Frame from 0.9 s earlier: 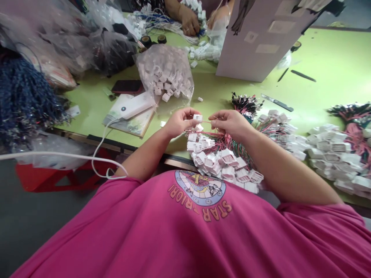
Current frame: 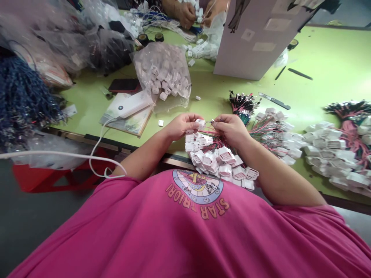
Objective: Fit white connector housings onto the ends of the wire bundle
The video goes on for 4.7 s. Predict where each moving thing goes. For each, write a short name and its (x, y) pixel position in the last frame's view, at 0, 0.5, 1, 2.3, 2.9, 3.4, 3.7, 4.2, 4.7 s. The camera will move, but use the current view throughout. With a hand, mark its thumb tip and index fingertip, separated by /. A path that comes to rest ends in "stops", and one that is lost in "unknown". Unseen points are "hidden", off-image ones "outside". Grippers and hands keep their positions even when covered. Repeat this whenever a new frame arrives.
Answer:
white connector housing: (200, 124) (201, 123) (202, 124) (204, 126) (197, 139) hidden hidden hidden hidden
white connector housing: hidden hidden hidden hidden hidden (178, 117) (192, 115) stops
left hand: (203, 125)/(202, 121) (203, 123)/(203, 122) (205, 125)/(204, 123) (207, 129)/(205, 125) (188, 140)/(194, 134) (181, 122)/(179, 110) (194, 114)/(194, 110) (193, 113)/(193, 116) (196, 123)/(198, 111)
right hand: (212, 125)/(214, 127) (213, 130)/(211, 132) (210, 125)/(210, 130) (209, 127)/(211, 132) (200, 132)/(199, 132) (206, 127)/(200, 127) (205, 123)/(201, 125) stops

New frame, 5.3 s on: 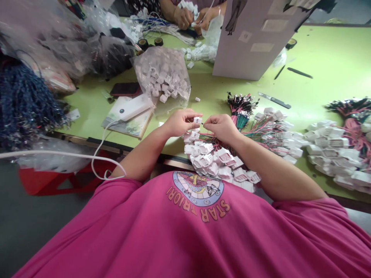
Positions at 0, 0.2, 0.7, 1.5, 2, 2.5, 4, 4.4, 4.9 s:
white connector housing: (198, 120) (199, 122) (199, 124) (202, 125) (202, 127) (205, 127) (204, 145) hidden hidden
left hand: (200, 126)/(203, 117) (201, 129)/(204, 119) (202, 129)/(202, 121) (206, 131)/(205, 123) (205, 134)/(205, 125) (208, 133)/(207, 126) (202, 161)/(207, 143) (168, 111)/(169, 102) (168, 102)/(169, 97)
right hand: (205, 125)/(204, 129) (204, 127)/(204, 130) (215, 127)/(214, 125) (212, 128)/(213, 132) (210, 130)/(212, 135) (211, 130)/(211, 134) (201, 133)/(200, 136) (205, 127)/(205, 129) (205, 128)/(202, 129)

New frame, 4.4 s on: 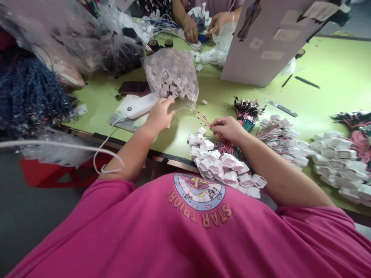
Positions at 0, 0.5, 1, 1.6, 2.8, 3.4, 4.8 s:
white connector housing: hidden hidden (183, 115) (189, 119) (198, 121) (202, 124) (209, 127)
left hand: (175, 112)/(176, 103) (175, 103)/(176, 98) (186, 116)/(184, 112) (190, 118)/(191, 114) (202, 122)/(201, 116) (209, 130)/(205, 121) (213, 131)/(212, 124)
right hand: (212, 130)/(211, 132) (211, 131)/(208, 132) (215, 132)/(210, 132) (215, 134)/(211, 136) (212, 129)/(204, 129) (208, 131)/(207, 136) (219, 132)/(217, 136)

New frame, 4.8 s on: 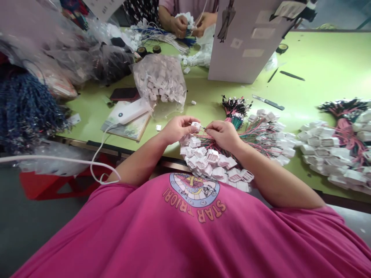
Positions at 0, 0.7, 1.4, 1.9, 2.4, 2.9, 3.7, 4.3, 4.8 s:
pink and green wire bundle with white connectors: (237, 144) (236, 144) (237, 144) (237, 143) (234, 147) (225, 144) (222, 146) (232, 150) (240, 145)
white connector housing: (196, 126) (198, 129) (200, 130) (199, 129) (199, 146) hidden hidden hidden hidden
left hand: (199, 129)/(200, 123) (202, 132)/(201, 127) (203, 135)/(203, 129) (202, 134)/(202, 129) (197, 152)/(203, 141) (193, 166)/(202, 153) (197, 123)/(199, 113) (240, 130)/(231, 127) (256, 120)/(247, 119)
right hand: (207, 130)/(204, 134) (205, 131)/(205, 135) (206, 131)/(206, 136) (204, 132)/(204, 136) (202, 139)/(198, 140) (203, 132)/(202, 132) (214, 119)/(212, 121) (236, 124)/(233, 128) (264, 113)/(263, 114)

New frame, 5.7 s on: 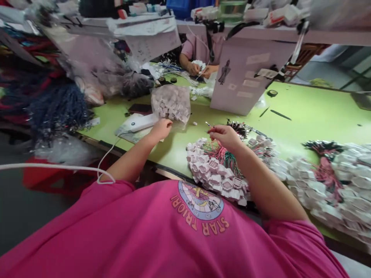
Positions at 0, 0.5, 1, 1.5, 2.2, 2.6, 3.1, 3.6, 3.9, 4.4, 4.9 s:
white connector housing: hidden hidden (201, 128) (203, 131) (194, 137) (194, 137) hidden hidden hidden hidden hidden
left hand: (171, 126)/(173, 124) (174, 120)/(172, 118) (203, 130)/(203, 126) (207, 135)/(205, 130) (190, 137)/(190, 132) (178, 117)/(176, 113) (197, 136)/(198, 129) (203, 139)/(202, 133) (206, 138)/(203, 134) (174, 118)/(175, 115) (178, 122)/(178, 120)
right hand: (209, 134)/(208, 134) (210, 131)/(211, 132) (210, 132)/(210, 134) (208, 135)/(209, 139) (211, 133)/(210, 133) (212, 134)/(210, 135) (207, 137)/(204, 138) (208, 140)/(203, 139) (206, 139)/(203, 141) (210, 132)/(207, 133) (210, 134)/(207, 135)

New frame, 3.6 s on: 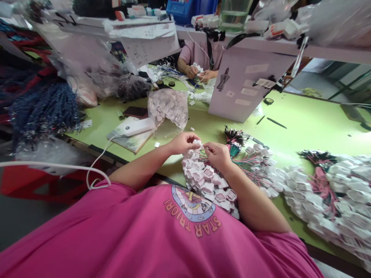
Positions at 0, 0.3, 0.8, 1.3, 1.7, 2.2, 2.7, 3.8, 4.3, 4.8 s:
pink and green wire bundle with white connectors: (229, 168) (228, 167) (223, 168) (222, 167) (226, 169) (228, 168) (228, 167) (224, 168) (234, 145) (248, 142)
white connector housing: hidden hidden hidden hidden (195, 136) (198, 138) (198, 140) (185, 140) hidden hidden
left hand: (201, 147)/(200, 141) (204, 147)/(201, 142) (171, 123)/(173, 120) (176, 128)/(176, 125) (196, 134)/(198, 132) (198, 137)/(202, 135) (203, 142)/(201, 137) (178, 158)/(182, 149) (151, 161)/(155, 154) (158, 153)/(159, 145)
right hand: (206, 148)/(201, 148) (204, 147)/(201, 149) (209, 141)/(206, 141) (208, 144)/(206, 144) (207, 144)/(203, 144) (208, 145)/(203, 147) (206, 146)/(203, 149) (231, 156)/(217, 147) (251, 131)/(251, 132) (284, 116)/(288, 123)

